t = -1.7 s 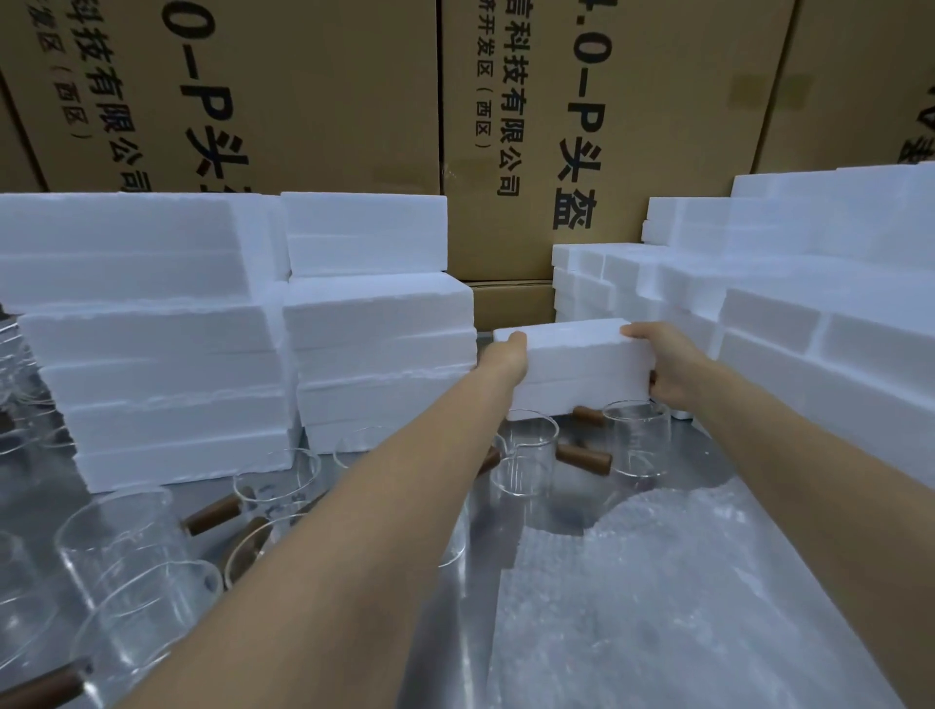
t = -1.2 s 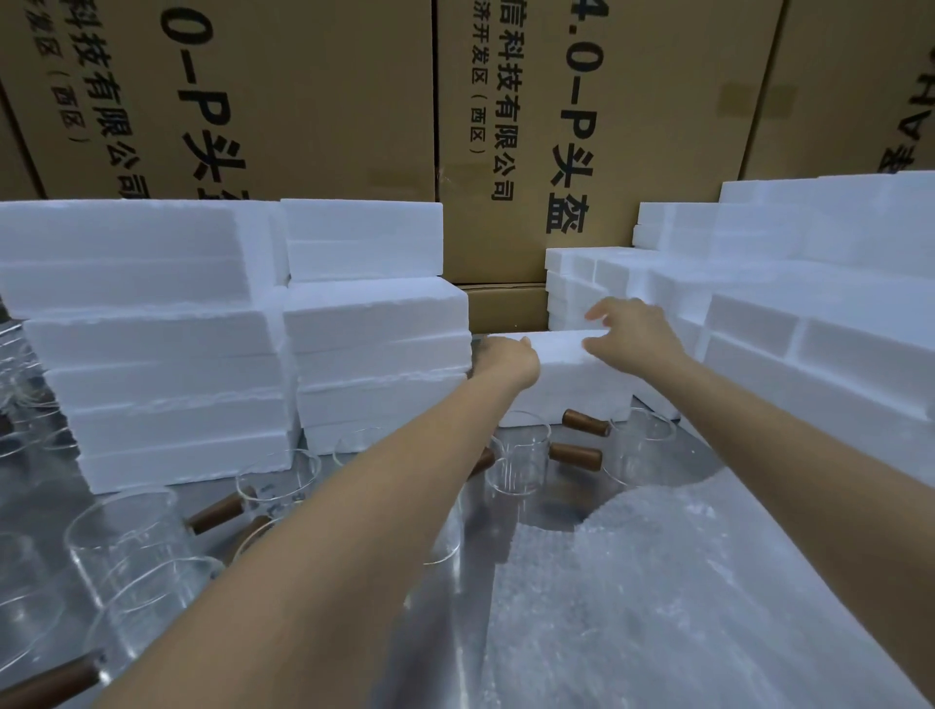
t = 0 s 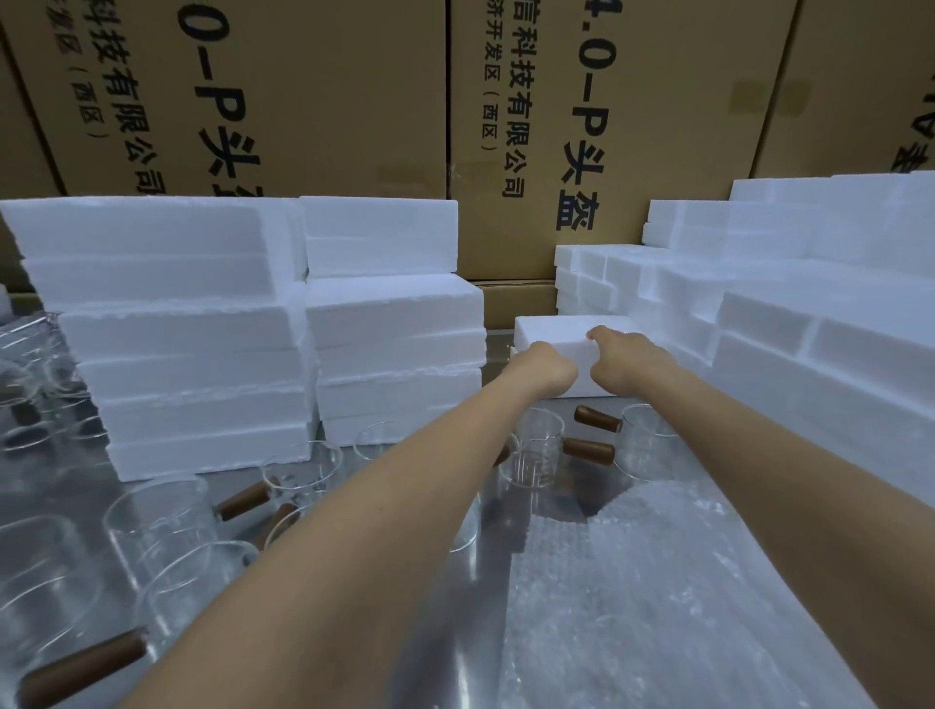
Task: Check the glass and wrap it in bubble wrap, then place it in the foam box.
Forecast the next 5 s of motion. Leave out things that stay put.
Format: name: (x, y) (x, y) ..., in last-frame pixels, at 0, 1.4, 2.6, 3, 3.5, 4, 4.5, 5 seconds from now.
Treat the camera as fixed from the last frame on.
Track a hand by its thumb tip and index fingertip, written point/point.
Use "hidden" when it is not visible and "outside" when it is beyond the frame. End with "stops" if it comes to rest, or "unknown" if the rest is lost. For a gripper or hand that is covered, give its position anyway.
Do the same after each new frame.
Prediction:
closed white foam box: (574, 348) (557, 424) stops
glass cup with wooden handle: hidden (292, 608) (270, 661) (328, 647) (332, 647) outside (313, 635) (336, 651)
left hand: (553, 370)/(549, 370) (368, 652)/(267, 467) (352, 649)/(310, 614) (280, 618)/(356, 572) outside/(353, 610) (114, 631)/(317, 571) (379, 705)/(296, 599) (252, 669)/(325, 577)
right hand: (606, 360)/(590, 327) (309, 628)/(346, 599) (412, 557)/(405, 670) (468, 523)/(431, 620) (470, 541)/(426, 659) (357, 573)/(392, 688) (411, 625)/(390, 704) (403, 619)/outside

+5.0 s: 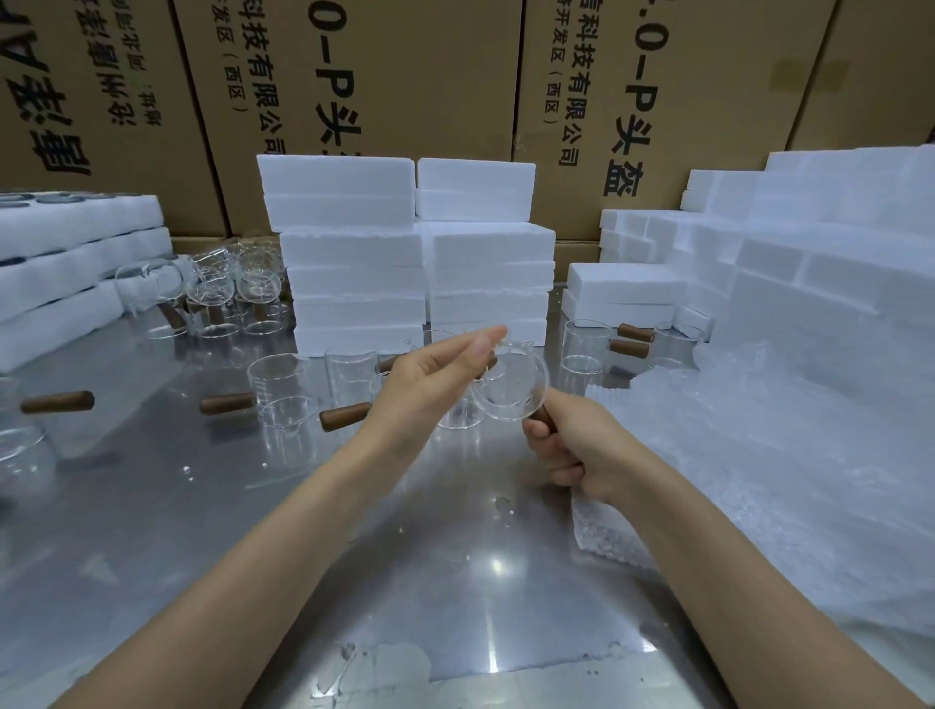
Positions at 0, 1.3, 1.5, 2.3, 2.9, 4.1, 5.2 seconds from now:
glass cup with wooden handle: (510, 382) (485, 374) (464, 382) (456, 356) (525, 333) (511, 343) (496, 409)
left hand: (503, 346)/(516, 333) (511, 344)/(504, 340) (475, 338)/(485, 366) (470, 317)/(460, 322) (542, 399)/(475, 287) (515, 388)/(476, 298) (520, 426)/(496, 372)
right hand: (526, 399)/(542, 428) (543, 340)/(533, 409) (492, 363)/(508, 391) (549, 332)/(510, 393) (554, 322)/(477, 349) (542, 342)/(476, 380) (596, 333)/(617, 297)

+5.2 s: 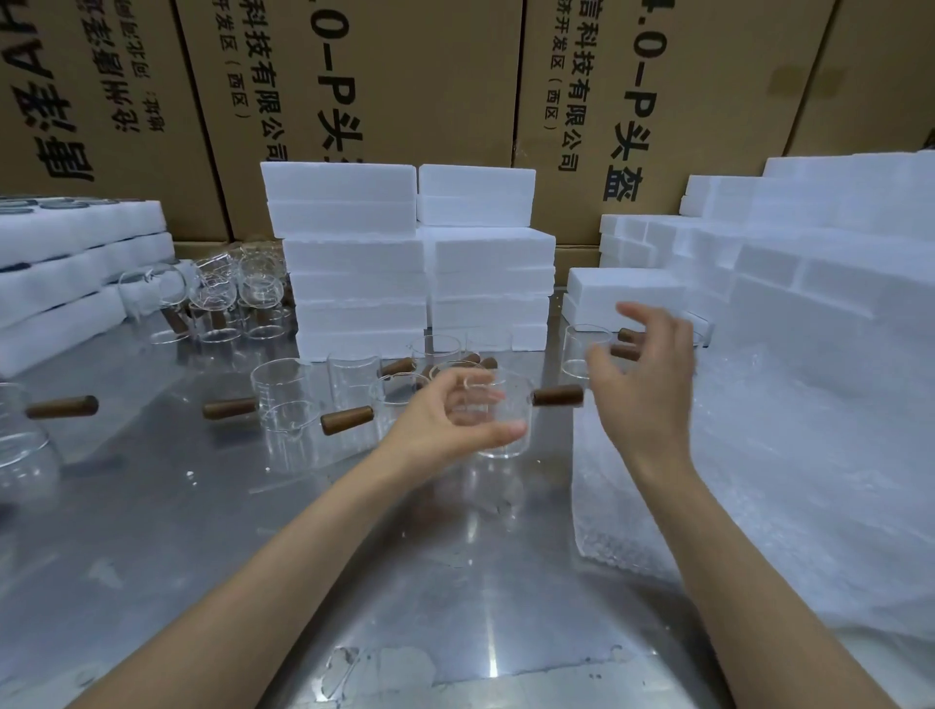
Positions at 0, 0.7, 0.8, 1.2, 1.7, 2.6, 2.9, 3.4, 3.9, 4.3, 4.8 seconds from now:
glass cup with wooden handle: (498, 414) (503, 439) (503, 438) (486, 459) (502, 440) (617, 303) (620, 304) (642, 312) (624, 313) (600, 308) (573, 273)
bubble wrap sheet: hidden (668, 290) (586, 274) (482, 343) (434, 283) (496, 389) (493, 385) (541, 396) (498, 417) (470, 395) (465, 387)
left hand: (522, 430)/(498, 376) (535, 460)/(508, 397) (535, 431)/(514, 384) (457, 345)/(454, 334) (402, 352)/(400, 338) (481, 382)/(458, 334) (444, 359)/(448, 345) (447, 416)/(471, 415) (394, 324)/(437, 307) (582, 464)/(518, 442) (506, 418)/(502, 442)
right hand: (597, 338)/(618, 302) (666, 316)/(647, 294) (625, 316)/(593, 307) (489, 396)/(469, 415) (542, 390)/(570, 441) (619, 327)/(595, 352) (639, 324)/(596, 366) (628, 348)/(584, 350) (624, 341)/(581, 354) (612, 335)/(583, 361) (591, 315)/(561, 329)

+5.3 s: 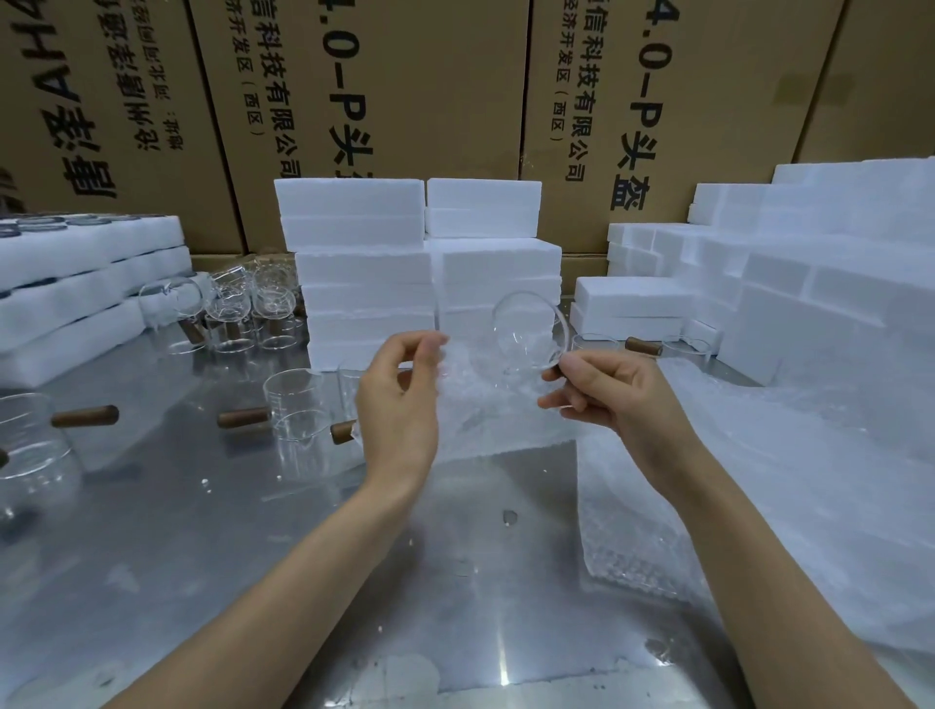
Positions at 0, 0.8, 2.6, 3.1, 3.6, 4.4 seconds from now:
glass cup with wooden handle: (527, 333) (492, 369) hidden hidden (479, 398) (438, 378)
bubble wrap sheet: (482, 402) (480, 398) (545, 383) (541, 398) (538, 412) (484, 327)
left hand: (430, 330)/(449, 337) (501, 329)/(499, 306) (515, 415)/(522, 355) (486, 411)/(475, 293) (506, 451)/(493, 345) (447, 329)/(428, 362)
right hand: (562, 353)/(542, 375) (520, 383)/(510, 396) unknown

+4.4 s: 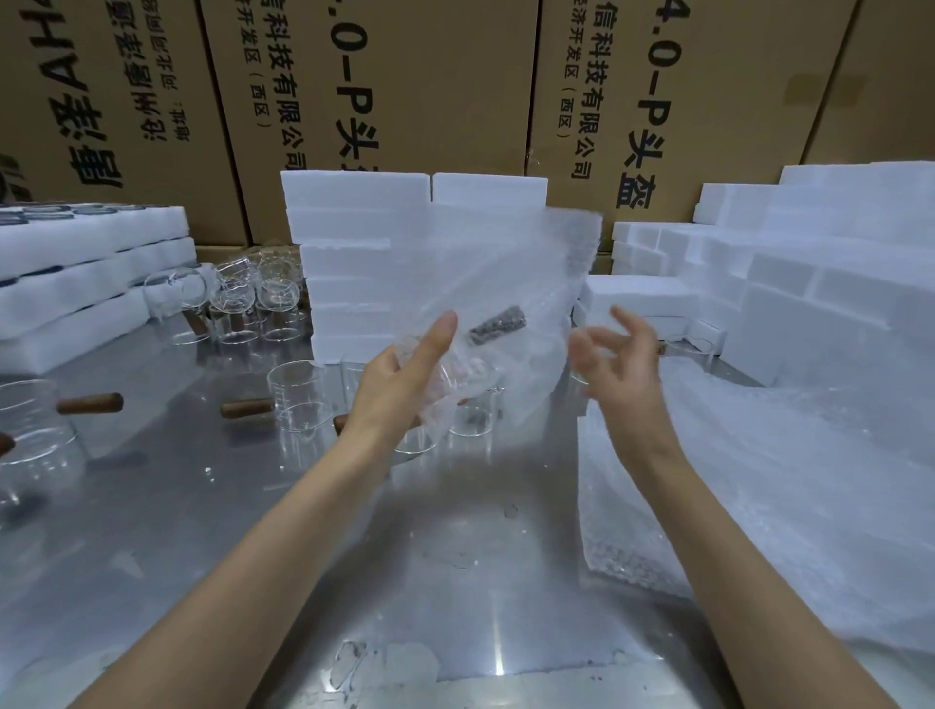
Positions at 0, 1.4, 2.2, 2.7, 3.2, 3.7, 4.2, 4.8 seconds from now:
glass cup with wooden handle: (443, 371) (502, 446) (503, 458) (512, 462) (497, 453) (529, 452) stops
bubble wrap sheet: (489, 322) (502, 421) (503, 445) (512, 453) (494, 443) (530, 449) stops
left hand: (452, 322)/(432, 356) (525, 427)/(529, 390) (488, 412)/(491, 420) (528, 451)/(505, 455) (467, 388)/(494, 396) (474, 334)/(486, 333) (468, 298)/(454, 308) (479, 299)/(471, 291)
right hand: (571, 333)/(598, 300) (515, 369)/(507, 411) (525, 430)/(501, 453) (524, 416)/(491, 406) (466, 429)/(502, 471) (495, 428)/(541, 464) (587, 284)/(591, 291) (569, 298)/(564, 291)

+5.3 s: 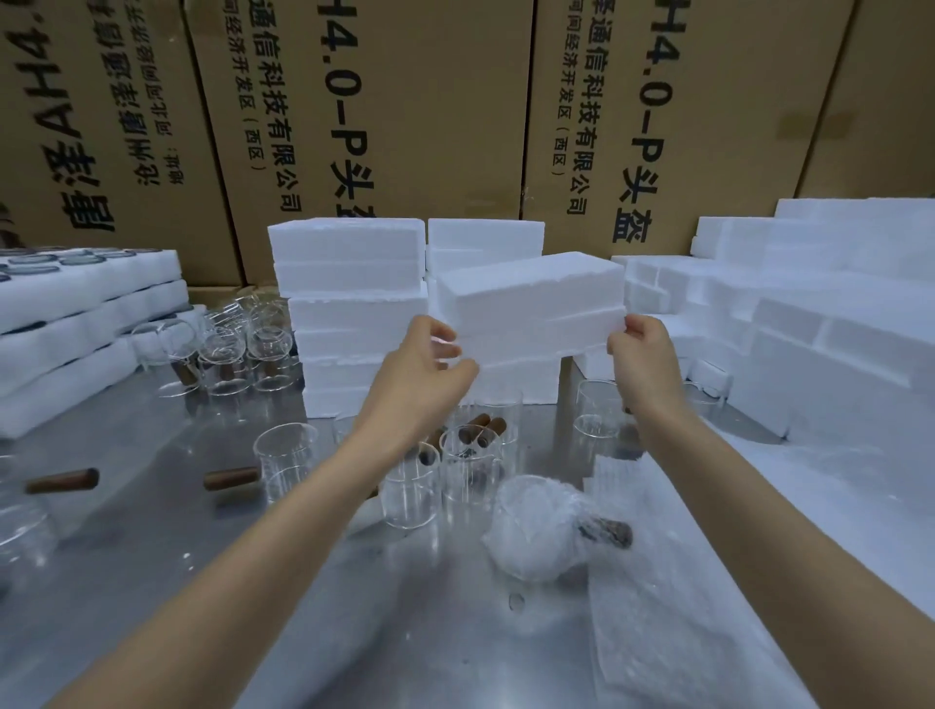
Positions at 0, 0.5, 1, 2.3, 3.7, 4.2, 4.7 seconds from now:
glass cup with wooden handle: (536, 529) (536, 529) (536, 529) (511, 441) (387, 602) hidden hidden
bubble wrap sheet: (539, 528) (539, 528) (539, 528) (512, 442) (387, 602) hidden hidden
white foam box lid: (529, 289) (397, 479) (379, 656) (227, 370) (386, 529) (367, 576) (370, 567)
white foam box base: (535, 336) (391, 606) outside outside stops
left hand: (470, 355)/(459, 331) (192, 513)/(255, 481) (211, 642)/(245, 653) (172, 454)/(255, 417) (308, 603)/(321, 459) (288, 630)/(326, 489) (293, 632)/(327, 494)
right hand: (618, 336)/(609, 317) (527, 589)/(542, 509) outside/(534, 680) (575, 444)/(566, 446) (546, 458)/(515, 414) (488, 526)/(481, 465) (492, 527)/(485, 466)

